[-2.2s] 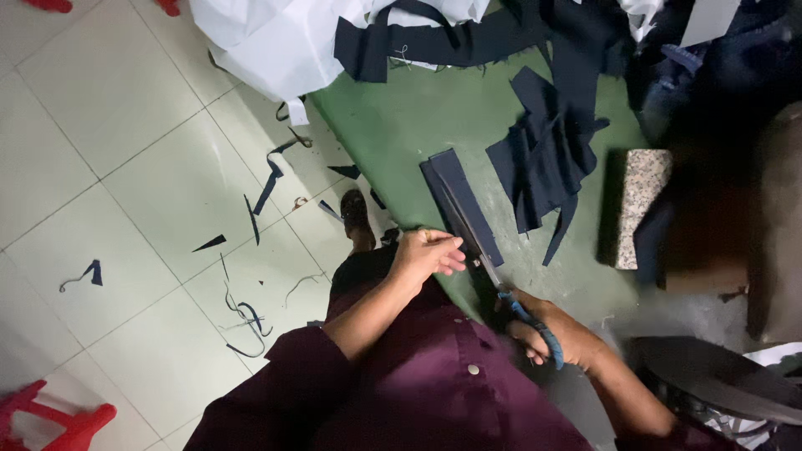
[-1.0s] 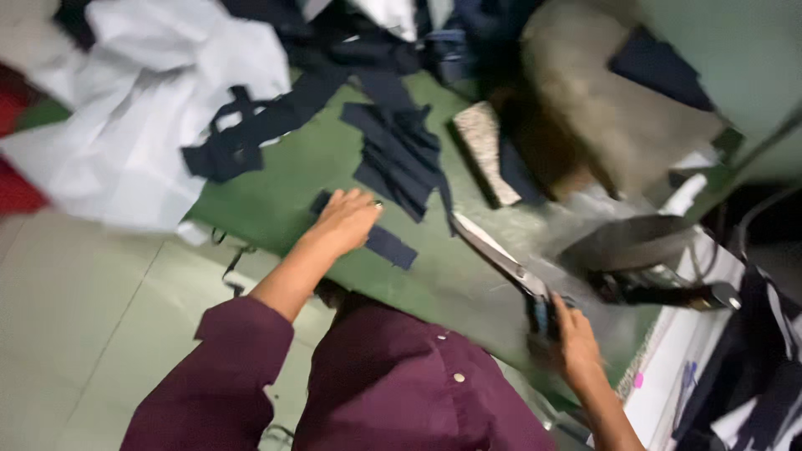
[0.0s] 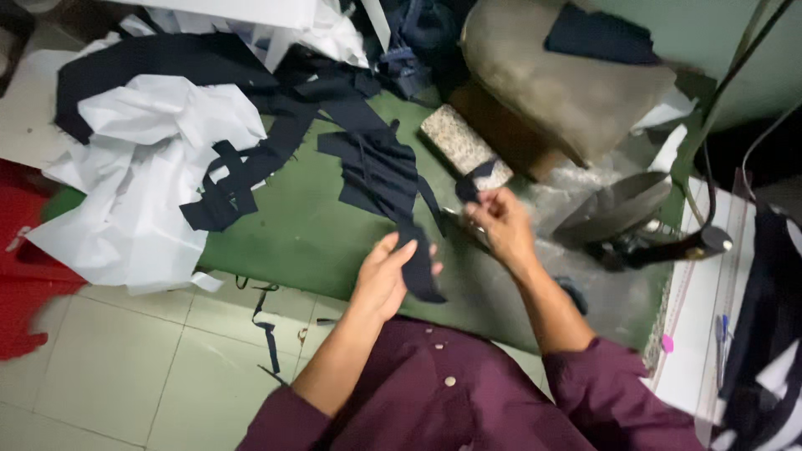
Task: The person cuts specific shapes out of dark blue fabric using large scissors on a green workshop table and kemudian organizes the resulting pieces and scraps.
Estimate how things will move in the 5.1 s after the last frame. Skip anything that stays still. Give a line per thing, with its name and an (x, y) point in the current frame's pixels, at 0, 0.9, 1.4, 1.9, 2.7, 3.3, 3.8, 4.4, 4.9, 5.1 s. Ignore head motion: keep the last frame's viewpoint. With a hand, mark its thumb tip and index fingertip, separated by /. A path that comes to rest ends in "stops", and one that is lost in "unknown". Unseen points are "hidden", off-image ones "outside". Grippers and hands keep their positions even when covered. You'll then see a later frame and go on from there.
rectangular navy fabric strip: (416, 261) (491, 323) (789, 416) hidden hidden hidden hidden hidden hidden hidden
large irregular navy fabric remnant: (376, 170) (376, 170) (376, 170) (376, 170) (374, 174) (327, 198) (328, 185) (172, 76) stops
long ragged navy fabric scrap: (236, 185) (236, 185) (236, 185) (236, 185) (236, 185) (225, 181) (227, 176) (207, 198) (195, 179) (204, 184)
wide navy fabric panel: (601, 35) (601, 35) (601, 35) (601, 35) (601, 35) (601, 35) (601, 35) (602, 33) (586, 40) (574, 46)
left hand: (420, 241)/(413, 234) (495, 303)/(481, 304) (534, 303)/(531, 291) (436, 257)/(434, 252) (368, 238)/(364, 215) (251, 216)/(246, 209) (285, 209)/(281, 206) (287, 169)/(264, 150) (343, 222)/(337, 190) (309, 184)/(294, 164)
right hand: (469, 209)/(480, 201) (498, 330)/(496, 333) outside outside (501, 257)/(520, 239) (398, 248)/(414, 246) (456, 207)/(467, 203) (552, 61)/(558, 52) (519, 90)/(506, 93) (469, 149)/(457, 141)

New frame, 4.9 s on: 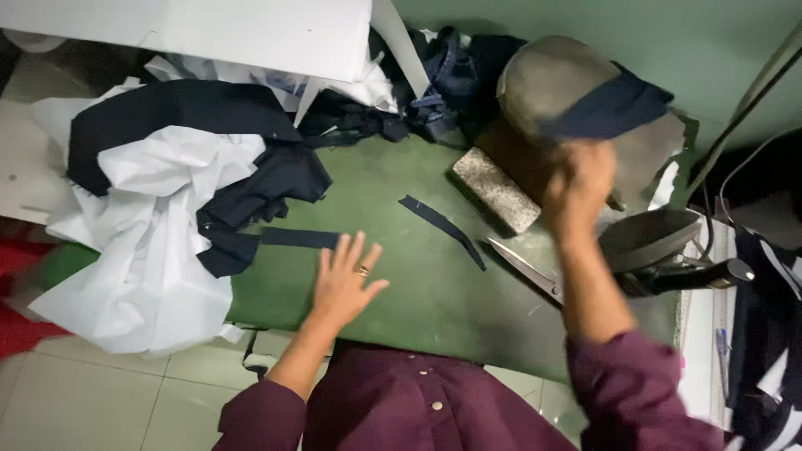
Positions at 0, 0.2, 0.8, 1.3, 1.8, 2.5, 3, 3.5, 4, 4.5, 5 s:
large irregular navy fabric remnant: (278, 178) (278, 178) (278, 178) (278, 178) (245, 189) (403, 269) (410, 298) (394, 299) (235, 193) (395, 267) (384, 264)
left hand: (384, 279)/(374, 246) (342, 240)/(324, 220) (326, 197)/(318, 205) (195, 111)/(178, 94) (275, 183)/(270, 187) (410, 301)/(403, 298) (390, 272)/(410, 232) (354, 293)/(343, 289) (136, 192)/(135, 180) (340, 298)/(335, 298) (455, 300)/(452, 263)
right hand: (564, 155)/(553, 158) (519, 209)/(508, 203) (431, 273)/(436, 273) (424, 315)/(424, 312) (420, 310)/(425, 309) (483, 257)/(465, 277) (435, 298)/(439, 295) (438, 264)/(448, 265) (327, 198)/(328, 195) (481, 309)/(476, 300) (579, 355)/(591, 311)

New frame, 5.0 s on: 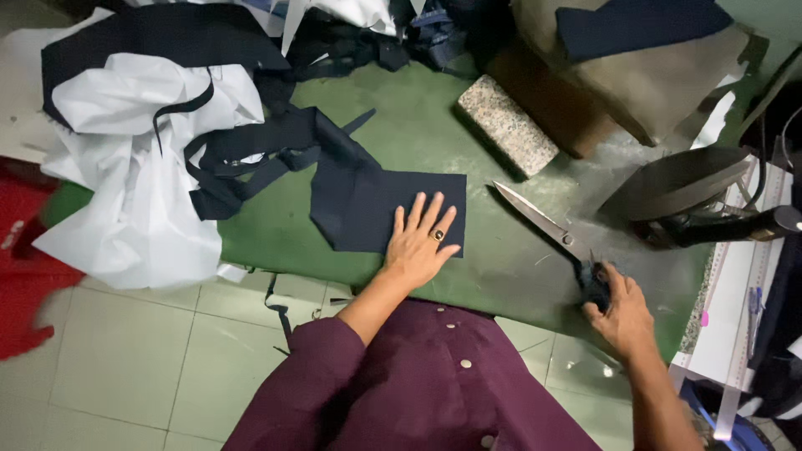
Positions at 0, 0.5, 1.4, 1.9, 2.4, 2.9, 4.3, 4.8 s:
large blue-handled scissors: (569, 241) (561, 287) (493, 262) (547, 336) (519, 308) (501, 287) (495, 319) (493, 324)
large irregular navy fabric remnant: (378, 210) (387, 212) (378, 207) (378, 208) (379, 208) (379, 209) (210, 175) (210, 175)
short navy fabric strip: hidden hidden hidden hidden hidden hidden (436, 200) (406, 211)
left hand: (454, 248)/(451, 209) (459, 254)/(454, 248) (458, 250)/(458, 246) (445, 262)/(440, 250) (446, 257)/(449, 258) (443, 259)/(450, 260) (348, 178)/(350, 160) (383, 222)/(374, 221)
right hand: (587, 308)/(605, 263) (572, 342)/(569, 334) (503, 306)/(511, 299) (582, 388)/(590, 400) (537, 357)/(540, 342) (519, 335)/(521, 327) (514, 375)/(519, 364) (515, 377)/(508, 374)

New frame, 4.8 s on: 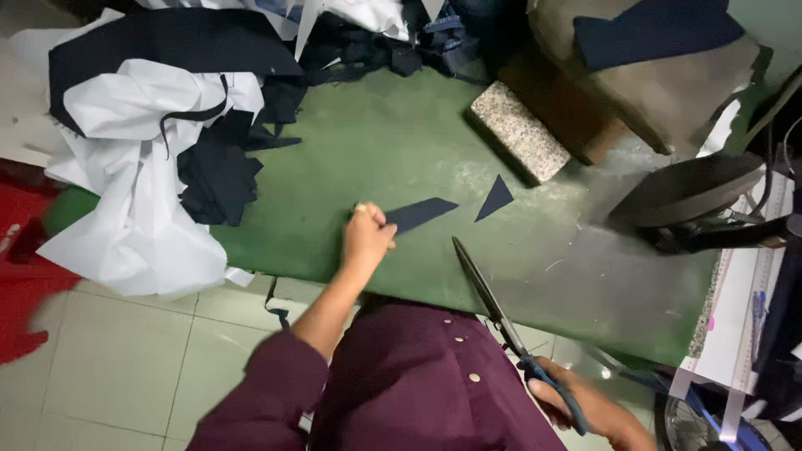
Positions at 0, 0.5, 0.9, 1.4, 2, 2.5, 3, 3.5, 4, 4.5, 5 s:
large blue-handled scissors: (506, 328) (475, 282) (475, 341) (445, 303) (559, 293) (560, 285) (552, 280) (554, 270) (550, 221) (541, 211) (541, 211)
short navy fabric strip: (417, 214) (403, 223) (398, 225) (394, 220) (410, 214) (403, 212) (392, 202) (400, 215) (409, 214) (532, 308) hidden
small navy fabric triangle: hidden hidden hidden (379, 243) (301, 208) stops
left hand: (393, 225)/(384, 223) (387, 240)/(374, 241) (376, 250)/(366, 248) (367, 247)/(360, 246) (406, 223)/(392, 206) (402, 212)/(405, 194) (383, 202)/(396, 189) (392, 221)/(388, 219) (415, 233)/(407, 220) (521, 317)/(535, 321) (478, 218)/(478, 211)
right hand: (530, 382)/(521, 378) (494, 332)/(498, 332) (515, 386)/(499, 372) (452, 349)/(468, 330) (558, 338)/(580, 340) (557, 324)/(576, 320) (550, 321)/(567, 307) (554, 313)/(576, 307) (559, 284)/(574, 240) (522, 327)/(518, 304) (575, 327)/(571, 322)

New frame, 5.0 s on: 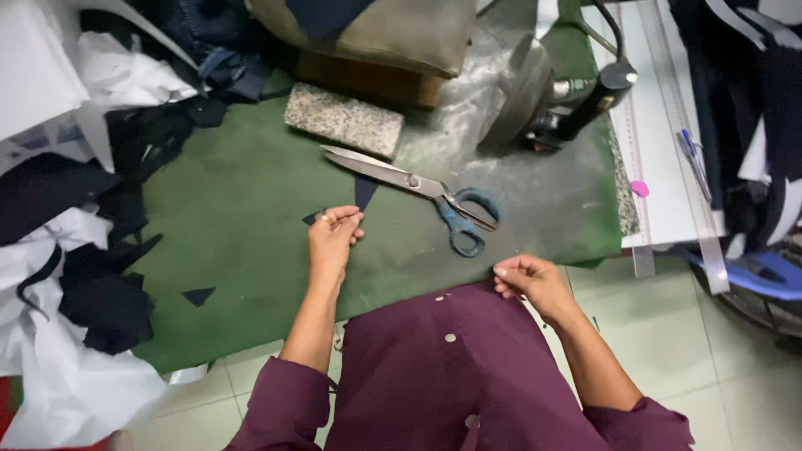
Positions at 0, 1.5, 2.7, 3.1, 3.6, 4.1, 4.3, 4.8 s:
large blue-handled scissors: (416, 183) (416, 183) (416, 183) (422, 180) (445, 238) (424, 312) (416, 311) (408, 310)
large irregular navy fabric remnant: (105, 301) (148, 287) (202, 282) (265, 275) (251, 267) (262, 265) stops
left hand: (358, 220)/(357, 213) (226, 257)/(222, 252) (130, 313)/(126, 297) (290, 277)/(285, 256) (321, 272)/(321, 275) (341, 285)/(337, 285) (328, 287)/(333, 294) (321, 288)/(327, 299)
right hand: (498, 274)/(496, 269) (379, 213)/(382, 209) (331, 249)/(343, 255) (453, 236)/(456, 212) (460, 290)/(469, 267) (459, 358)/(466, 340) (448, 366)/(456, 341) (438, 367)/(444, 336)

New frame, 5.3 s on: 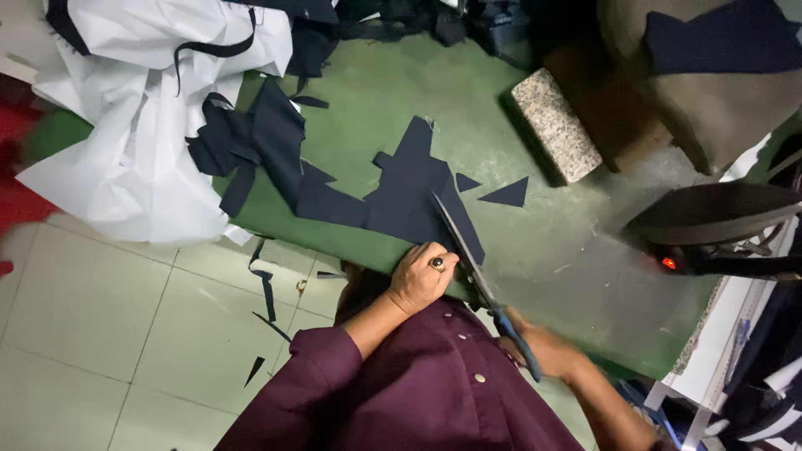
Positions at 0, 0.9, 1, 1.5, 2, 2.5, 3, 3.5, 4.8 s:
large blue-handled scissors: (479, 281) (457, 227) (455, 225) (516, 332) (519, 325) (488, 314) (406, 289) (456, 340) (547, 222)
large irregular navy fabric remnant: (407, 203) (398, 199) (397, 198) (267, 144) stops
long angled navy fabric strip: hidden (441, 188) (441, 188) (441, 188) (457, 182) (431, 196) (433, 198) (436, 196) (592, 306)
short navy fabric offcut: hidden hidden hidden hidden hidden hidden (359, 206) (308, 136) hidden
left hand: (450, 257)/(448, 266) (447, 259)/(448, 259) (425, 246)/(427, 251) (392, 176)/(401, 154) (399, 198)/(409, 169) (387, 245)/(375, 209) (364, 237)/(365, 217) (376, 205)/(376, 170) (556, 294)/(565, 271)
right hand: (499, 339)/(503, 337) (475, 278)/(474, 259) (477, 284)/(474, 268) (552, 394)/(540, 385) (542, 394)/(544, 404) (488, 370)/(475, 350) (400, 342)/(401, 335) (450, 393)/(441, 368) (578, 318)/(572, 317)

